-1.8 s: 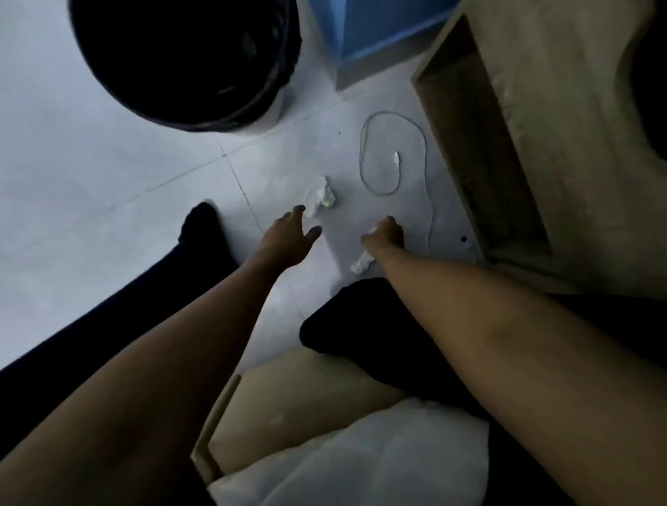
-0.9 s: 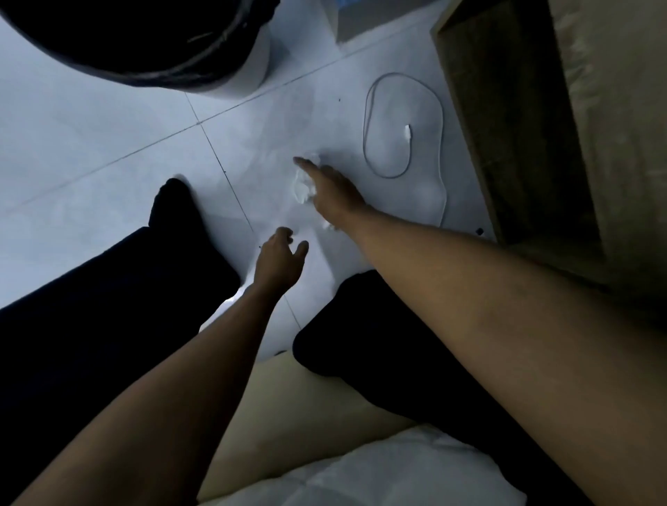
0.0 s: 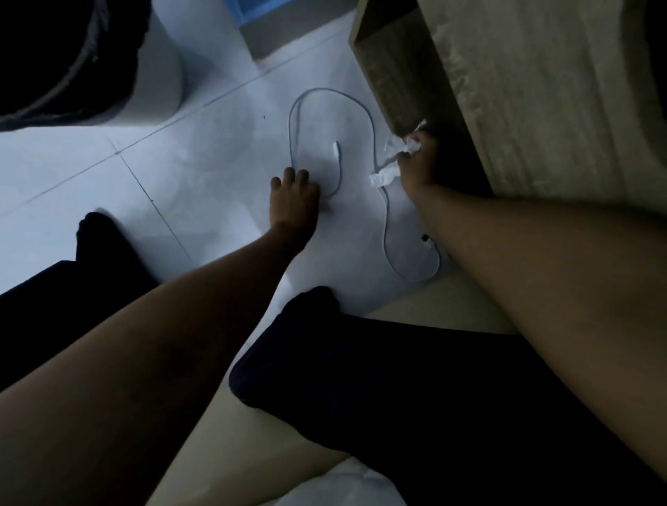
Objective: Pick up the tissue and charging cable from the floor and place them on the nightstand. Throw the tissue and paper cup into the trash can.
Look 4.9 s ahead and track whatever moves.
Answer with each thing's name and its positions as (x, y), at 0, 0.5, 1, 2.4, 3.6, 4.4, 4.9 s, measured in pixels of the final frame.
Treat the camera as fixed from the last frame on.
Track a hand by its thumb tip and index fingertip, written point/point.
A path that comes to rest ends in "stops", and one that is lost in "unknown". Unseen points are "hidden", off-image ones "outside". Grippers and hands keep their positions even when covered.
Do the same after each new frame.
crumpled white tissue: (402, 145) (407, 150) (411, 154) hidden outside outside outside
white charging cable: (349, 157) (345, 189) (338, 202) hidden hidden outside outside
left hand: (307, 202)/(305, 197) (351, 219)/(354, 179) (330, 198)/(321, 206) unknown

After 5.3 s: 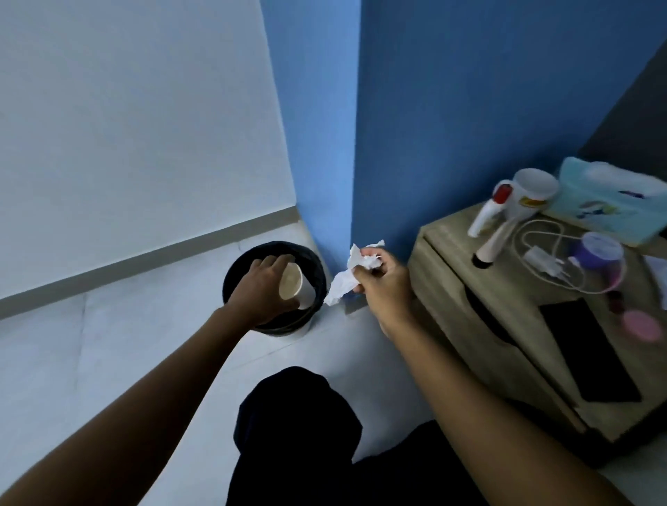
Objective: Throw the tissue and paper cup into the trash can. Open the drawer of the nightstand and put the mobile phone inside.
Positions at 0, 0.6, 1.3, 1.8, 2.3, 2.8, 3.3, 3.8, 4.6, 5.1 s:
crumpled white tissue: (341, 286) (284, 312) hidden hidden hidden hidden hidden hidden hidden hidden
crumpled white tissue: (364, 259) (304, 297) (292, 305) stops
white paper cup: (296, 286) (266, 313) (272, 313) stops
wooden nightstand drawer: (485, 344) (485, 344) (485, 344) (460, 326) (460, 317) (459, 345) (453, 358) stops
black mobile phone: (589, 351) (589, 351) (589, 351) (589, 351) (589, 351) (589, 351) (571, 332) (563, 335) (414, 316) (407, 323)
left hand: (295, 308)/(287, 261) (266, 319)/(249, 292) (281, 303)/(270, 283) (405, 277)/(400, 263) (458, 284)/(458, 259) (410, 280)/(407, 254) (378, 293)/(377, 266) (372, 298)/(368, 267) stops
right hand: (352, 272)/(352, 260) (292, 298)/(290, 290) (309, 305)/(309, 285) (436, 316)/(445, 298) (463, 335)/(467, 314) (443, 352)/(433, 341) (547, 350)/(569, 326) (538, 359)/(588, 334) (413, 344)/(428, 306) (402, 349)/(419, 316)

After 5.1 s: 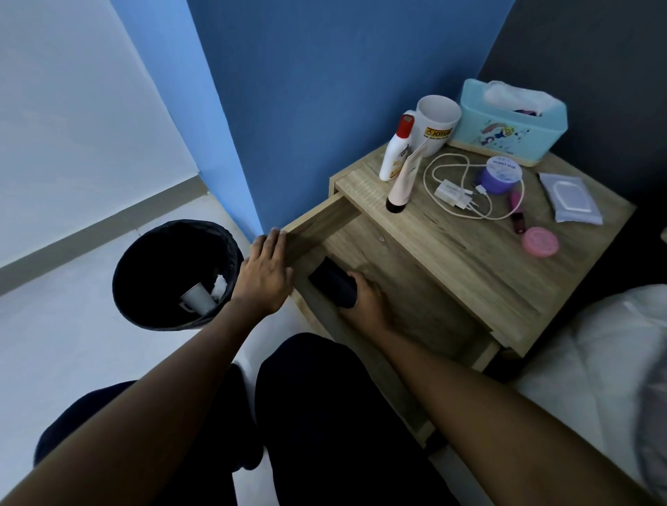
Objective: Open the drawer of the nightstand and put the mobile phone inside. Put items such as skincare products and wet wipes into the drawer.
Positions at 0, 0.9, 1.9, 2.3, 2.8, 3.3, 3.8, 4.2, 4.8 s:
black mobile phone: (336, 284) (338, 295) (315, 292) (311, 269) stops
purple jar with white lid: (500, 175) (500, 175) (500, 175) (500, 175) (500, 175) (496, 176) (495, 179) (519, 168) (412, 235)
small round pink jar: (540, 242) (540, 242) (540, 242) (540, 242) (536, 239) (530, 240) (534, 241) (536, 240) (468, 269)
left hand: (290, 267)/(280, 232) (290, 267)/(280, 233) (290, 266)/(280, 231) (304, 257)/(292, 221) (480, 249)/(470, 213) (530, 178)/(518, 157) (524, 188)/(506, 155) (547, 182)/(535, 137) (435, 265)/(437, 201)
right hand: (335, 311)/(347, 273) (355, 305)/(355, 294) (329, 300)/(331, 291) (354, 273)/(353, 266) (527, 238)/(552, 218) (521, 237)/(563, 218) (523, 236)/(567, 218) (525, 237)/(562, 220) (449, 279)/(480, 252)

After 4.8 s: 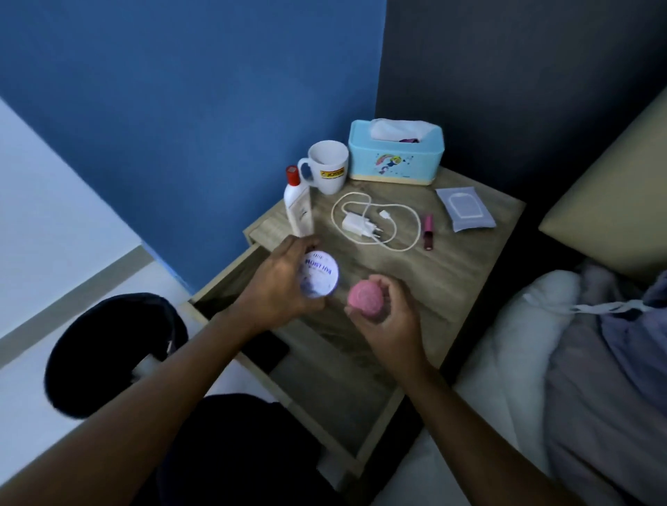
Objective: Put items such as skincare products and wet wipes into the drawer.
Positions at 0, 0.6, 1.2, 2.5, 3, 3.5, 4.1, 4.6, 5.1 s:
purple jar with white lid: (318, 274) (294, 338) (299, 362) (283, 374) stops
small round pink jar: (366, 298) (324, 361) (325, 368) (305, 398) stops
pink lip gloss tube: (428, 232) (428, 232) (428, 232) (428, 232) (428, 232) (428, 232) (433, 226) (412, 255) (303, 301)
pack of wet wipes: (466, 208) (466, 208) (466, 208) (466, 208) (466, 208) (466, 208) (459, 207) (461, 230) (354, 344)
left hand: (327, 304)/(317, 244) (294, 359)/(299, 316) (296, 382)/(305, 336) (290, 380)/(297, 355) (306, 340)/(306, 327) (401, 265)/(401, 263) (437, 230)/(421, 229) (402, 271)/(388, 279) (296, 323)/(291, 335)
right hand: (346, 312)/(369, 281) (309, 373)/(323, 342) (312, 379)/(328, 356) (317, 394)/(318, 382) (318, 364)/(317, 360) (434, 266)/(433, 262) (453, 217)/(488, 207) (473, 236)/(481, 231) (370, 345)/(370, 325)

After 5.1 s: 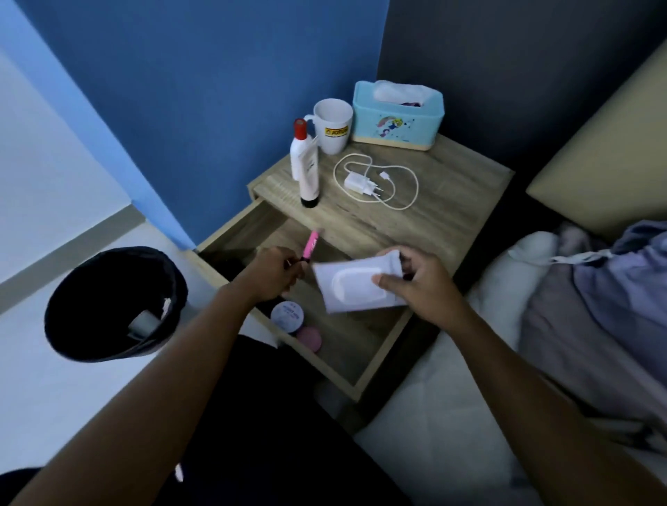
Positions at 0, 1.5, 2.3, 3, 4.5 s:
pink lip gloss tube: (310, 247) (313, 271) (284, 281) (278, 293) (291, 266)
pack of wet wipes: (359, 283) (324, 329) stops
left hand: (303, 267)/(298, 278) (303, 283)/(301, 290) (243, 255)/(238, 262) (243, 256)/(236, 268) (265, 228)/(259, 226)
right hand: (374, 283)/(374, 266) (314, 269)/(308, 279) (275, 275)/(283, 289) (289, 294)/(285, 300) (316, 331)/(312, 309)

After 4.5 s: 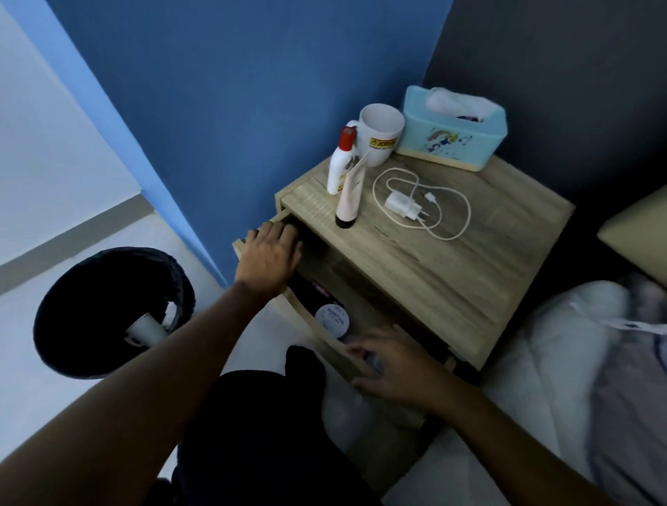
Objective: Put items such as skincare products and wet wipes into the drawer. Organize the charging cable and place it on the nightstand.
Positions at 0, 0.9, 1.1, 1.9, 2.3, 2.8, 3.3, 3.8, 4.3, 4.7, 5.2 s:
white charging cable: (421, 204) (421, 204) (421, 204) (426, 198) (431, 190) (584, 136) outside outside hidden hidden hidden
wooden nightstand drawer: (339, 318) (369, 291) stops
left hand: (299, 244)/(290, 240) (374, 277)/(374, 252) (375, 277)/(375, 250) (382, 275)/(378, 250) (411, 262)/(401, 238) (594, 130)/(573, 101) outside/(619, 78) (367, 31)/(396, 119) (559, 129)/(435, 235) unknown
right hand: (353, 380)/(346, 348) (410, 326)/(403, 309) (413, 321)/(405, 306) (437, 237)/(433, 228) (485, 192)/(481, 189) outside outside unknown

